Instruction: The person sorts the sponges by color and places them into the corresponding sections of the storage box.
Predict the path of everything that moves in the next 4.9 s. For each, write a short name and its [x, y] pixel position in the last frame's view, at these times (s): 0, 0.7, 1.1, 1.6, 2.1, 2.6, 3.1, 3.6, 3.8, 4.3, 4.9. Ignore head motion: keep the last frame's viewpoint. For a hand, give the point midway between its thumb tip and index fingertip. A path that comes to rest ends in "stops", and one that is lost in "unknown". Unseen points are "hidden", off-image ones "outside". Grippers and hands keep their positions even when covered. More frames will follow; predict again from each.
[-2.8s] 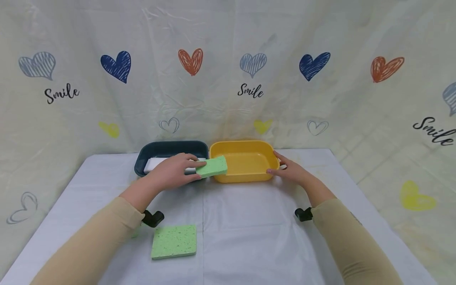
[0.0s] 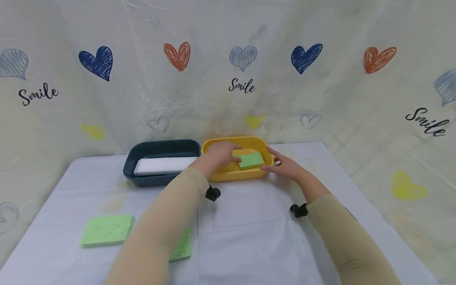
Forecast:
green speckled sponge: [108, 230] [108, 230] [108, 230] [108, 230] [108, 230] [97, 233] [100, 232] [107, 217] [116, 209] [161, 187] [205, 163]
left hand: [247, 155] [212, 153] [174, 176] [130, 207] [105, 230] [103, 233] [101, 232] [110, 218] [117, 209] [160, 187] [202, 164]

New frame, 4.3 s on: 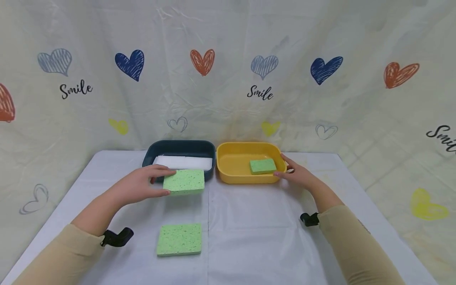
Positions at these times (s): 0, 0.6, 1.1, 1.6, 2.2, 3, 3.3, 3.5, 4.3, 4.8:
green speckled sponge: [184, 182] [223, 164] [236, 160] [241, 162] [240, 164] stops
left hand: [178, 184] [219, 164] [234, 160] [240, 162] [238, 162] [222, 169] [211, 183] [205, 198] [177, 241] [175, 243]

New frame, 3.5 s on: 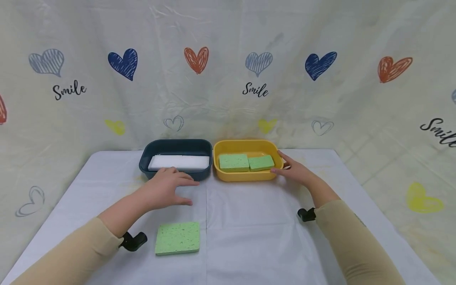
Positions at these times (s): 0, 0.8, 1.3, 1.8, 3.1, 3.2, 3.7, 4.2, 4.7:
green speckled sponge: [177, 238] [177, 238] [177, 238] [179, 232] [227, 172] [232, 166] [248, 153] [249, 157] [248, 158]
left hand: [201, 196] [174, 239] [172, 242] [174, 233] [221, 174] [227, 169] [246, 155] stops

